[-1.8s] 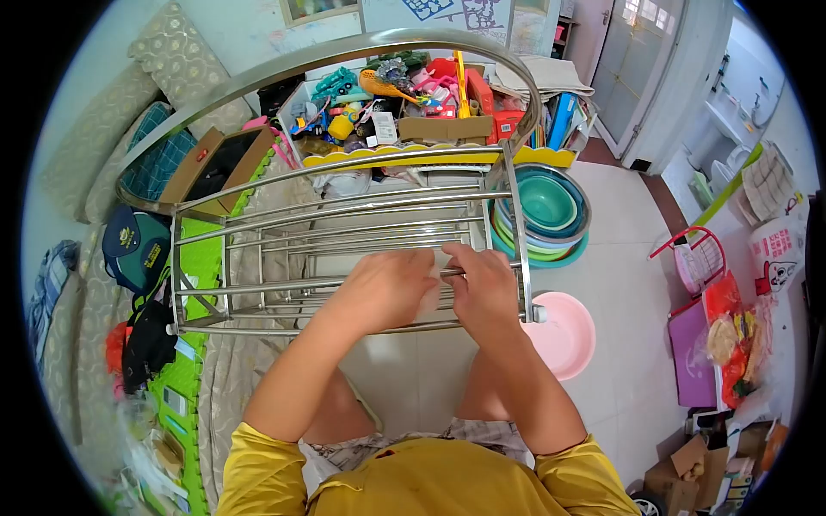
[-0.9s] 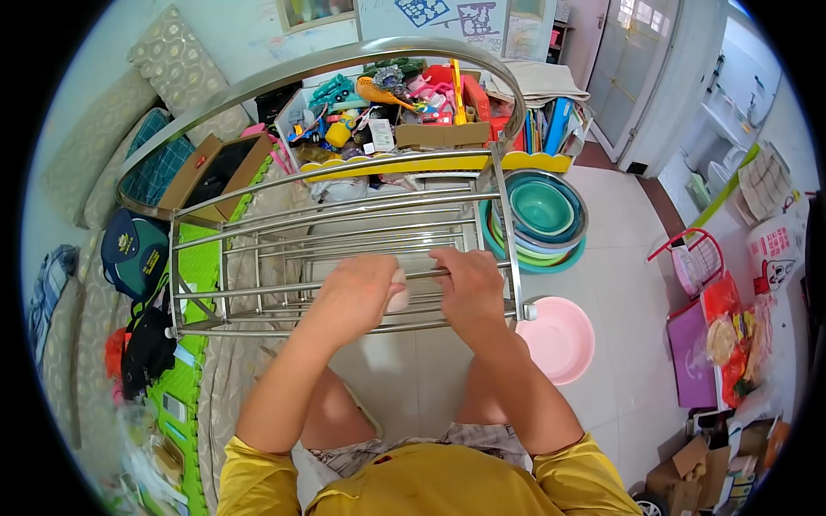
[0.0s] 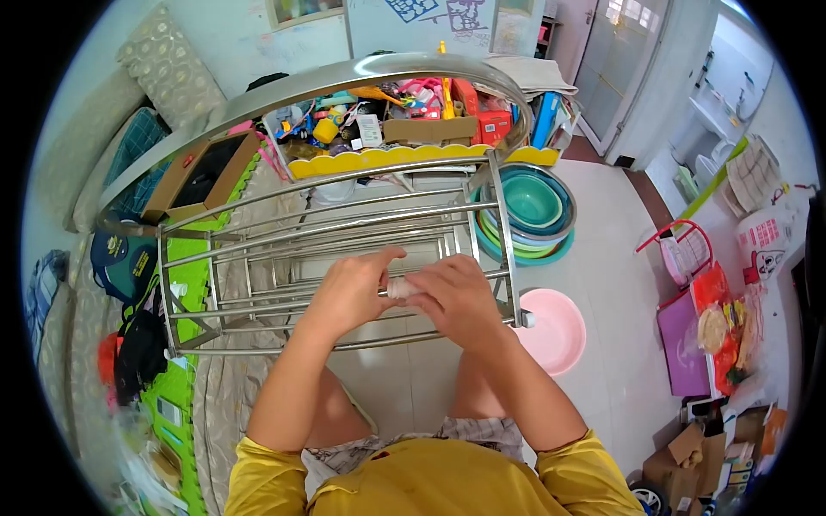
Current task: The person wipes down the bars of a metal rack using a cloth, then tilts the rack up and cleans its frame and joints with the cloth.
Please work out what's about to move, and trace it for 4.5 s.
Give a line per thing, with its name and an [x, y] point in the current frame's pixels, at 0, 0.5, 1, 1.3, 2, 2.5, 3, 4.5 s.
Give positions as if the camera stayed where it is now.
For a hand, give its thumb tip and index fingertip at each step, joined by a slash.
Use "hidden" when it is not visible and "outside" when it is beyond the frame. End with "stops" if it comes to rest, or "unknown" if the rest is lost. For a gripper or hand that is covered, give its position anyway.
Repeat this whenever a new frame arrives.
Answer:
stainless steel rack: [336, 239] [362, 289] [384, 307] [385, 326] [393, 337] [402, 331] stops
small pale pink cloth: [401, 288] [450, 337] [465, 353] [472, 367] [504, 356] [508, 357] [498, 359] [487, 368]
left hand: [404, 304]/[401, 258] [428, 360]/[414, 336] [446, 371]/[423, 361] [447, 383]/[430, 375] [453, 380]/[441, 374] [453, 374]/[444, 374] [444, 376]/[438, 372] [450, 376]/[447, 373]
right hand: [415, 299]/[409, 279] [457, 352]/[455, 339] [465, 364]/[474, 346] [478, 374]/[481, 364] [507, 363]/[512, 352] [506, 374]/[509, 365] [501, 370]/[503, 362] [499, 373]/[499, 352]

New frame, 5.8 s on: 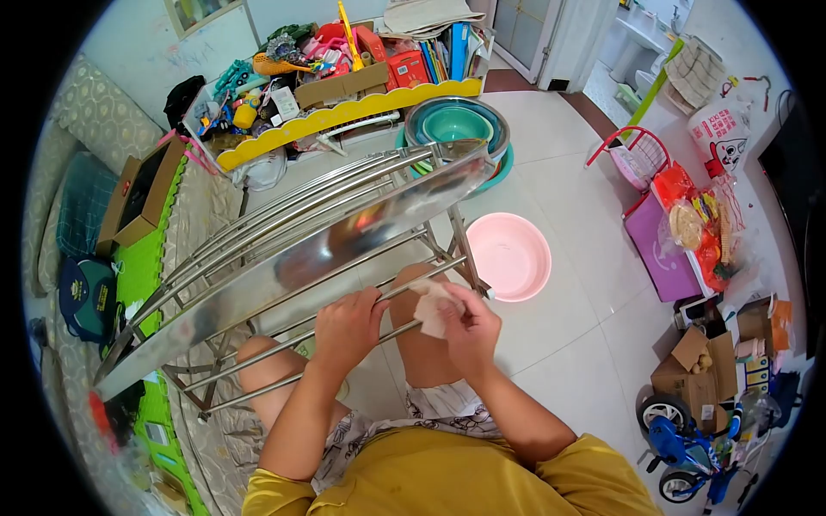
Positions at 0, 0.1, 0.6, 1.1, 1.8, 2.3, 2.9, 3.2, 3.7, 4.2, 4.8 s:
small pale pink cloth: [435, 307] [447, 294] [420, 286] [436, 281] [388, 296] [419, 287] [406, 293] [391, 300] [439, 277] [404, 297] [428, 287]
right hand: [437, 309]/[435, 288] [457, 292]/[457, 274] [435, 284]/[429, 266] [448, 278]/[438, 261] [404, 303]/[388, 285] [430, 293]/[416, 271] [425, 291]/[414, 272] [409, 306]/[391, 286] [451, 277]/[441, 258] [417, 291]/[408, 276] [437, 281]/[429, 268]

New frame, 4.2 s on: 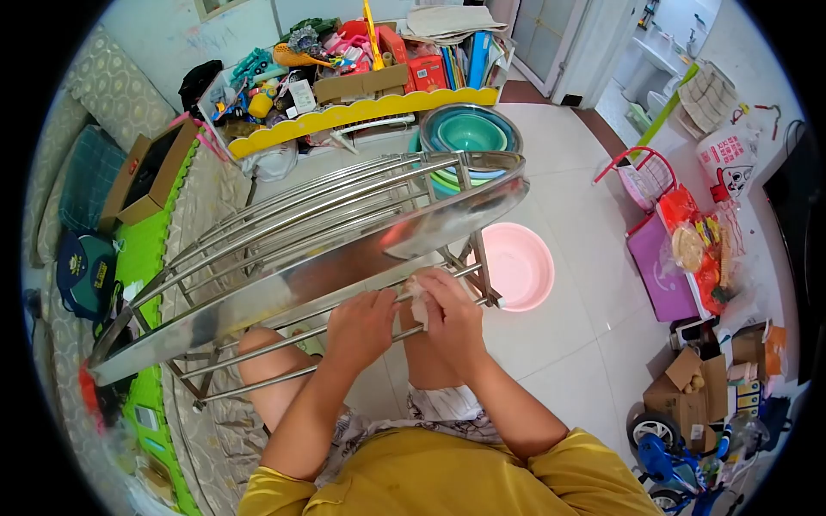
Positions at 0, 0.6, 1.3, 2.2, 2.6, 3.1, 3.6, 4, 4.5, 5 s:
small pale pink cloth: [418, 298] [441, 290] [441, 319] [464, 266] [463, 267] [462, 269] [437, 274] [435, 271] [460, 268] [460, 270]
left hand: [397, 306]/[388, 305] [397, 306]/[389, 302] [416, 313]/[415, 285] [397, 305]/[396, 293] stops
right hand: [431, 294]/[424, 277] [450, 285]/[444, 271] [472, 316]/[445, 300] [486, 267]/[462, 257] [478, 272]/[462, 259] [476, 271]/[463, 260] [447, 278]/[434, 270] [451, 274]/[438, 267] [483, 272]/[470, 257] [477, 284]/[463, 265]

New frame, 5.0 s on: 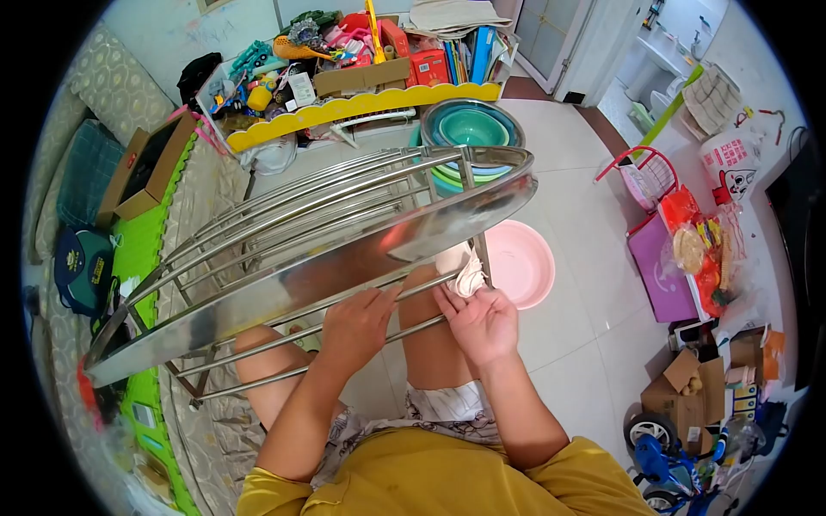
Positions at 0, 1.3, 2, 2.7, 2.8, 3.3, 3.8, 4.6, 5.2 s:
stainless steel rack: [312, 258] [312, 260] [314, 258] [310, 260] [311, 260] [312, 259] [310, 260] [305, 260] [275, 219]
small pale pink cloth: [462, 270] [465, 265] [433, 275] [460, 263] [461, 264] [421, 280] [413, 285] [461, 257] [455, 217]
left hand: [393, 307]/[397, 289] [390, 308]/[397, 288] [391, 305]/[400, 288] [390, 307]/[399, 287] [389, 308]/[399, 286] [389, 305]/[390, 288] [385, 306]/[379, 297] [383, 307]/[375, 304] [356, 267]/[351, 264]
right hand: [479, 285]/[465, 265] [474, 275]/[466, 259] [439, 280]/[429, 269] [467, 266]/[462, 252] [466, 266]/[460, 251] [421, 287]/[418, 271] [411, 291]/[411, 280] [470, 258]/[461, 258] [467, 232]/[460, 220]

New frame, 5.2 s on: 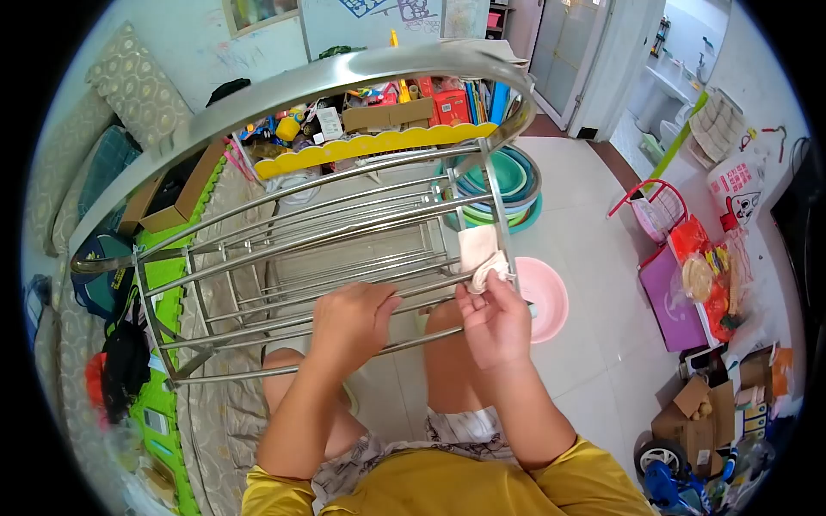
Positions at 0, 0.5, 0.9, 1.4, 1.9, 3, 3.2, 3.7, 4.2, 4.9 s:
stainless steel rack: [323, 252] [349, 238] [365, 235] [364, 238] stops
small pale pink cloth: [483, 257] [512, 242] [512, 242] [468, 254] [503, 244] [455, 259] [485, 249] [489, 250] [451, 263] [504, 246]
left hand: [395, 298]/[391, 296] [437, 290]/[433, 276] [433, 295]/[433, 279] [436, 293]/[438, 278] [434, 294]/[434, 281] [433, 295]/[432, 278] [433, 294]/[429, 283] stops
right hand: [493, 271]/[486, 260] [522, 256]/[514, 242] [527, 248]/[511, 243] [481, 260]/[464, 253] [511, 247]/[504, 243] [470, 263]/[459, 252] [498, 253]/[487, 244] [501, 252]/[491, 241] [452, 275]/[445, 255] [503, 248]/[496, 237]

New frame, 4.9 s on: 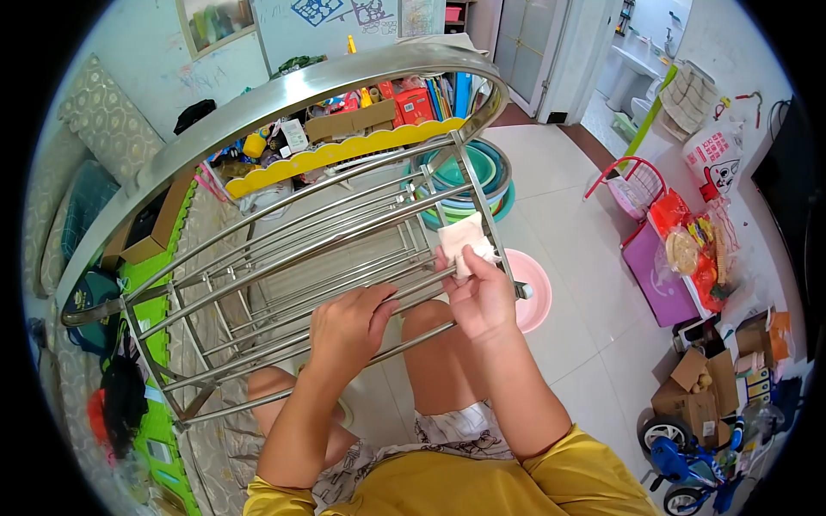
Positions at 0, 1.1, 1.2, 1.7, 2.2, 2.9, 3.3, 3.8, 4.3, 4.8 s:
stainless steel rack: [319, 257] [318, 257] [319, 257] [321, 257] [321, 257] [323, 257] [323, 257] [320, 258] [328, 258] [316, 291]
small pale pink cloth: [466, 244] [408, 270] [409, 270] [450, 251] [470, 246] [447, 260] [415, 276] [429, 268] [488, 303] [485, 261]
left hand: [395, 304]/[390, 292] [392, 303]/[388, 292] [392, 303]/[388, 292] [395, 306]/[387, 295] [394, 307]/[388, 296] [393, 304]/[388, 294] [392, 308]/[382, 292] [391, 305]/[375, 301] [393, 312]/[378, 305] [393, 334]/[383, 326]
right hand: [464, 247]/[458, 235] [416, 279]/[405, 264] [415, 278]/[404, 266] [461, 255]/[449, 247] [494, 256]/[477, 236] [467, 257]/[448, 243] [425, 277]/[413, 263] [442, 279]/[431, 269] [517, 309]/[501, 285] [482, 267]/[490, 252]

